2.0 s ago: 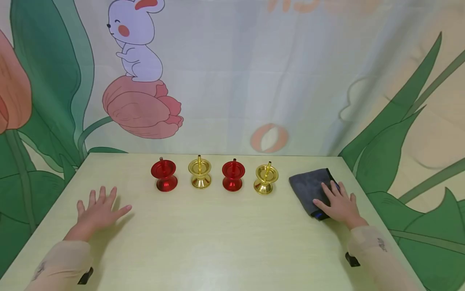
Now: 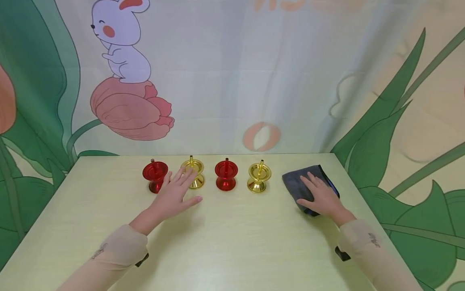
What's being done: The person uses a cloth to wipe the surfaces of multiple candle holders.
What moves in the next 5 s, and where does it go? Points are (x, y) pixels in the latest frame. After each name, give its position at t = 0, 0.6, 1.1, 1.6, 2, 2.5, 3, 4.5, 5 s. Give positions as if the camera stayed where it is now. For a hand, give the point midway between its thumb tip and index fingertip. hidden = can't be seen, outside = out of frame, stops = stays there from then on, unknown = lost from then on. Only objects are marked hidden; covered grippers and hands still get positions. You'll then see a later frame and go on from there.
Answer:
gold candle holder: (259, 177) (259, 177) (259, 177) (259, 177) (259, 177) (261, 175) (261, 176) (258, 185) (257, 188)
dark gray cloth: (310, 188) (310, 188) (310, 188) (310, 188) (310, 188) (310, 188) (311, 187) (314, 182) (301, 180)
left hand: (202, 181) (225, 181) (237, 180) (252, 177) (258, 171) (259, 170) (259, 170) (257, 176) (256, 178)
right hand: (294, 185) (292, 185) (292, 184) (291, 183) (291, 183) (289, 184) (289, 185) (311, 170) (304, 164)

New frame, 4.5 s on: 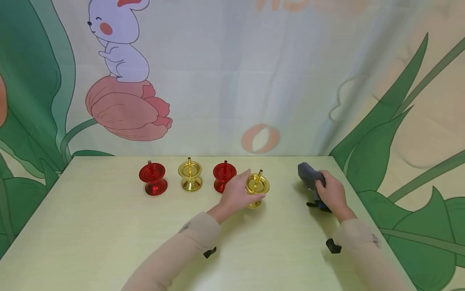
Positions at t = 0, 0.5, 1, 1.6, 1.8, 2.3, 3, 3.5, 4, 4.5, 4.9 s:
gold candle holder: (256, 188) (256, 191) (256, 197) (253, 198) (251, 197) (249, 197) (242, 200) (235, 199) (233, 199) (233, 202) (237, 206)
dark gray cloth: (313, 186) (301, 184) (283, 188) (274, 201) (266, 202) (270, 205) (268, 215) (274, 208) (255, 202) (254, 209) (258, 220)
left hand: (256, 179) (255, 181) (256, 186) (254, 185) (254, 185) (253, 187) (250, 193) (242, 194) (241, 197) stops
right hand: (310, 173) (303, 167) (285, 168) (268, 176) (266, 178) (265, 178) (265, 186) (264, 183) (249, 199) (244, 200) (245, 198)

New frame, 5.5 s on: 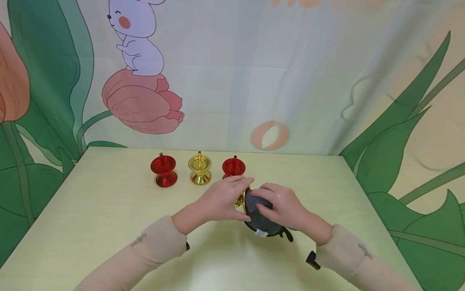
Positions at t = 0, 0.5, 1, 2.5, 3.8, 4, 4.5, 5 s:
left hand: (250, 195) (247, 191) (245, 188) (242, 192) (241, 190) (243, 191) stops
right hand: (251, 196) (249, 190) (248, 187) (245, 190) (250, 181) stops

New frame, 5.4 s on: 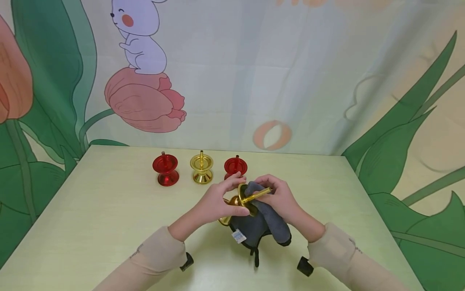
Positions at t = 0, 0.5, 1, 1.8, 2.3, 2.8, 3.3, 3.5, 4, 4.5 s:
gold candle holder: (240, 203) (239, 202) (240, 206) (240, 198) (239, 185) (238, 184) (238, 189) (239, 185) (240, 189) (242, 190)
dark gray cloth: (262, 217) (260, 216) (262, 219) (259, 213) (257, 204) (255, 204) (259, 206) (260, 203) (260, 207) (262, 207)
left hand: (247, 190) (247, 188) (247, 187) (247, 190) (243, 176) (246, 180) (243, 179) (242, 178) (247, 185) (247, 181)
right hand: (252, 186) (252, 185) (252, 187) (252, 183) (252, 174) (250, 174) (252, 175) stops

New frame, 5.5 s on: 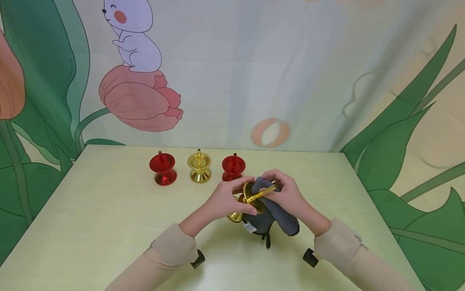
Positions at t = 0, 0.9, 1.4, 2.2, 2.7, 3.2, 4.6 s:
gold candle holder: (248, 201) (259, 196) (264, 185) (268, 179) (266, 176) stops
dark gray cloth: (271, 209) (290, 205) (298, 206) stops
left hand: (255, 190) (262, 185) (266, 176) (269, 171) (265, 170) (264, 169) (238, 160)
right hand: (258, 182) (281, 175) (291, 176) (295, 178) (296, 179) (297, 179) (291, 178)

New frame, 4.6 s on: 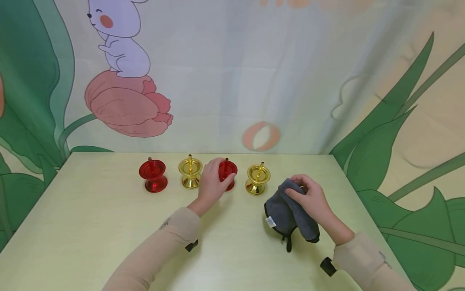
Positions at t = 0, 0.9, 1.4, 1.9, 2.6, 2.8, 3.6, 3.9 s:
red candle holder: (227, 175) (227, 175) (231, 178) (237, 188) (245, 196) (245, 196) (243, 193) (240, 195)
dark gray cloth: (291, 211) (290, 211) (286, 208) (280, 203) (273, 202) (271, 204) (267, 209) (263, 210)
left hand: (230, 164) (228, 167) (233, 172) (239, 183) (246, 190) stops
right hand: (283, 182) (282, 182) (280, 179) (275, 174) (261, 174) (256, 176) (259, 180) (259, 181)

